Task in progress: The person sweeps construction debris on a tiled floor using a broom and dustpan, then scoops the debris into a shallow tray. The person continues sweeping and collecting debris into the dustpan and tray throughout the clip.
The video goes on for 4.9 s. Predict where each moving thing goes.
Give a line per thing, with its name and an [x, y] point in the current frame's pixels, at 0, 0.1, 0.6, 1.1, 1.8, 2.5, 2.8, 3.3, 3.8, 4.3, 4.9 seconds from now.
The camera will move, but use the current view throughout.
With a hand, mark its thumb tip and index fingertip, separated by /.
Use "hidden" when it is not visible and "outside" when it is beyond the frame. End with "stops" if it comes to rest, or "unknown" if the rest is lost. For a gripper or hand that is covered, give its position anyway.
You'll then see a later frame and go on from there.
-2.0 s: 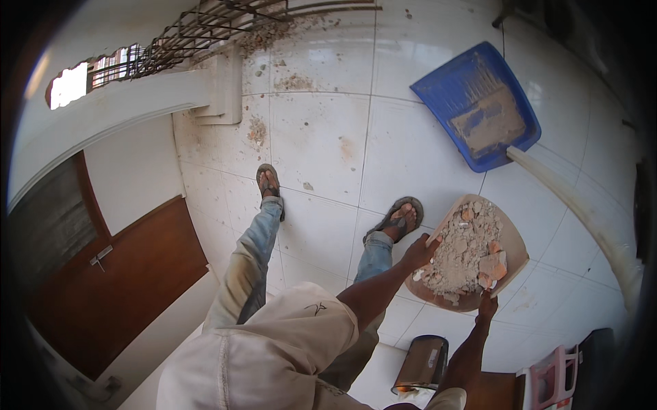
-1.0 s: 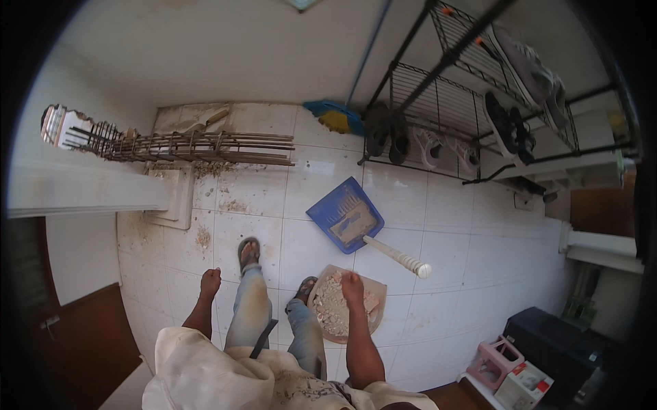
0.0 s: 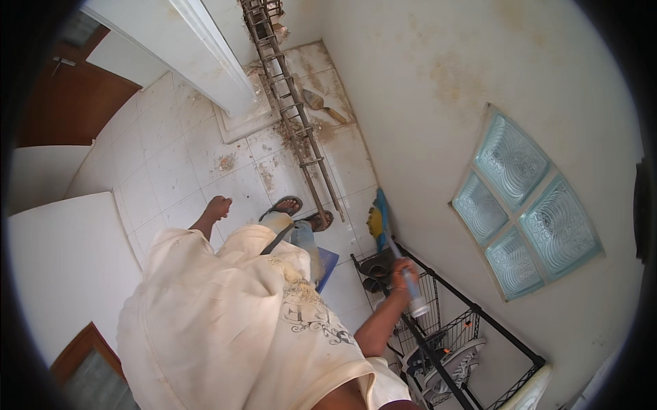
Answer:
blue broom with yellow bristles: [393, 248] [380, 246] [359, 172] [331, 75] [321, 74] [318, 64] [323, 67] [339, 132] [316, 68] [341, 145] [308, 84]
left hand: [231, 200]/[228, 206] [249, 200]/[245, 206] [250, 181]/[249, 190] [200, 143]/[202, 152] [190, 120]/[194, 126] [193, 131]/[196, 139] [192, 141]/[195, 150] [195, 140]/[197, 150] [194, 143]/[198, 153] [203, 157]/[206, 167] [194, 149]/[197, 158]
right hand: [413, 264]/[410, 262] [378, 271]/[378, 273] [366, 268]/[364, 268] [358, 107]/[364, 113] [344, 95]/[350, 105] [337, 71]/[343, 80] [352, 79]/[357, 89] [359, 159]/[362, 173] [345, 84]/[351, 94] [369, 176]/[367, 199] [335, 102]/[345, 110]

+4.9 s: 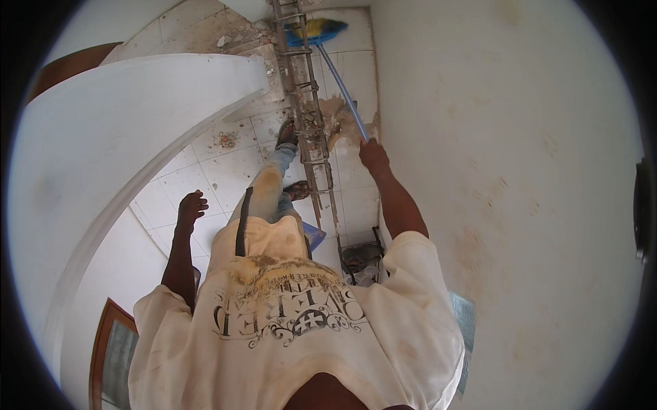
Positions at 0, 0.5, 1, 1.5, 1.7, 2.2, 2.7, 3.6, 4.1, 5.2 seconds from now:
blue broom with yellow bristles: [336, 75] [376, 178] [320, 165] [273, 112] [285, 138] [269, 119] [264, 103] [280, 132] [286, 157] [283, 135]
left hand: [198, 191]/[203, 196] [228, 203]/[231, 207] [302, 209]/[302, 201] [289, 138]/[291, 147] [303, 180]/[305, 191] [288, 147]/[292, 165] [280, 139]/[287, 153] [298, 159]/[293, 167] [302, 192]/[303, 203] [298, 160]/[294, 175]
right hand: [363, 138]/[371, 147] [388, 261]/[395, 265] [341, 272]/[345, 267] [293, 196]/[301, 199] [302, 240]/[311, 241] [290, 209]/[300, 209] [297, 242]/[306, 238] [300, 266]/[307, 273] [321, 302]/[330, 309] [306, 267]/[312, 278]

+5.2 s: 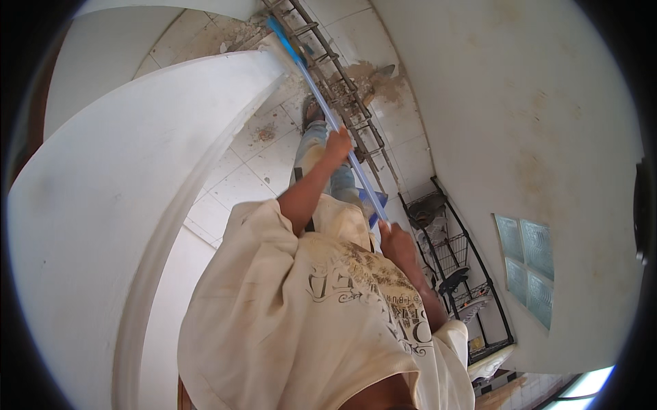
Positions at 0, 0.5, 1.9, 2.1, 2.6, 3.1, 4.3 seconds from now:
blue broom with yellow bristles: [322, 105] [313, 89] [328, 174] [327, 194] [274, 210] [145, 199] [106, 207]
left hand: [344, 125]/[345, 140] [332, 102]/[333, 117] [343, 184]/[344, 193] [350, 217]/[348, 217] [315, 225]/[313, 220] [172, 188]/[177, 188] [130, 196]/[130, 197]
right hand: [383, 224]/[391, 234] [377, 200]/[384, 211] [364, 274]/[370, 279] [357, 292]/[361, 291] [334, 303]/[344, 300] [209, 279]/[220, 269] [102, 224]/[104, 228]

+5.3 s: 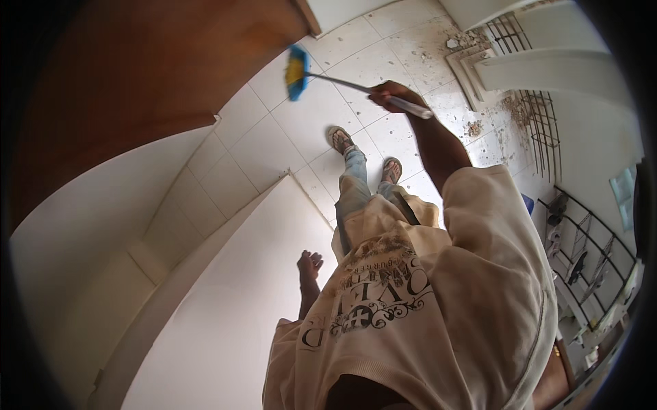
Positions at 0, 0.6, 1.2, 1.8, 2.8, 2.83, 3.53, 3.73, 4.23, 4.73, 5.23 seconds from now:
blue broom with yellow bristles: [344, 83] [448, 115] [404, 33] [418, 8] [492, 33] [496, 35] outside outside outside outside outside
left hand: [301, 247]/[307, 248] [314, 185]/[316, 188] [294, 37]/[293, 47] [312, 32]/[307, 40] [446, 22]/[437, 29] [459, 28]/[449, 35] outside outside outside outside outside
right hand: [373, 92]/[373, 100] [458, 174]/[452, 173] [401, 55]/[399, 63] [417, 27]/[413, 32] [485, 55]/[478, 53] [492, 55]/[485, 54] unknown

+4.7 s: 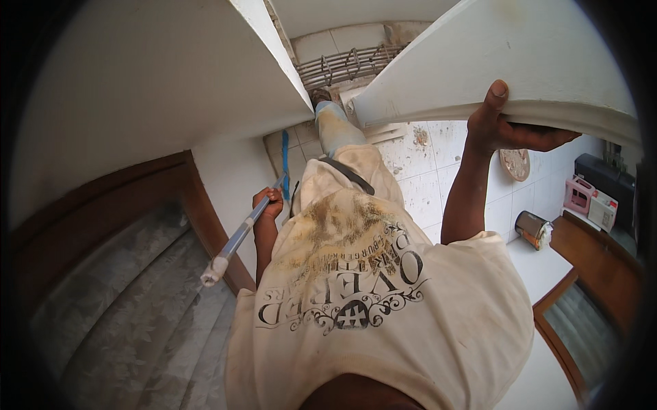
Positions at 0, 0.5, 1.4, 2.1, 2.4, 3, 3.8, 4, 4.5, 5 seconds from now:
blue broom with yellow bristles: [259, 210] [266, 234] [383, 155] [368, 109] [366, 97] [371, 121] [349, 93] [337, 90] [361, 116] [377, 165]
left hand: [270, 187]/[278, 187] [272, 210]/[282, 209] [368, 134]/[370, 132] [357, 117]/[362, 115] [347, 98]/[355, 96] [356, 120]/[361, 118] [350, 97]/[354, 97] [352, 99]/[356, 100] [355, 117]/[358, 119] [368, 155]/[372, 159]
right hand: [495, 81]/[577, 117] [481, 71]/[565, 115] [428, 164]/[427, 183] [372, 58]/[379, 73] [398, 52]/[395, 71] [396, 71]/[396, 91] [364, 52]/[368, 63] [353, 59]/[356, 67] [386, 78]/[381, 103] [400, 138]/[393, 162]

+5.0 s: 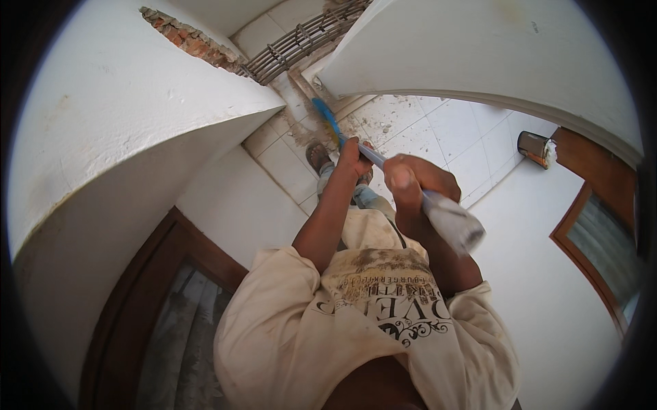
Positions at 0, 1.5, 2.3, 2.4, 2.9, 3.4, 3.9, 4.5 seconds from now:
blue broom with yellow bristles: [370, 155] [389, 199] [356, 208] [352, 206] [351, 212] [349, 211] [347, 179] [316, 154]
left hand: [355, 134]/[360, 137] [365, 162]/[372, 168] [337, 181]/[336, 182] [329, 178]/[329, 179] [334, 184]/[335, 188] [333, 180]/[335, 183] [332, 151]/[334, 153] [320, 134]/[322, 138]
right hand: [398, 164]/[395, 184] [470, 291]/[458, 296] [400, 249]/[397, 252] [397, 249]/[394, 251] [383, 275]/[387, 272] [373, 276]/[381, 273] [365, 217]/[372, 224] [289, 219]/[290, 215]

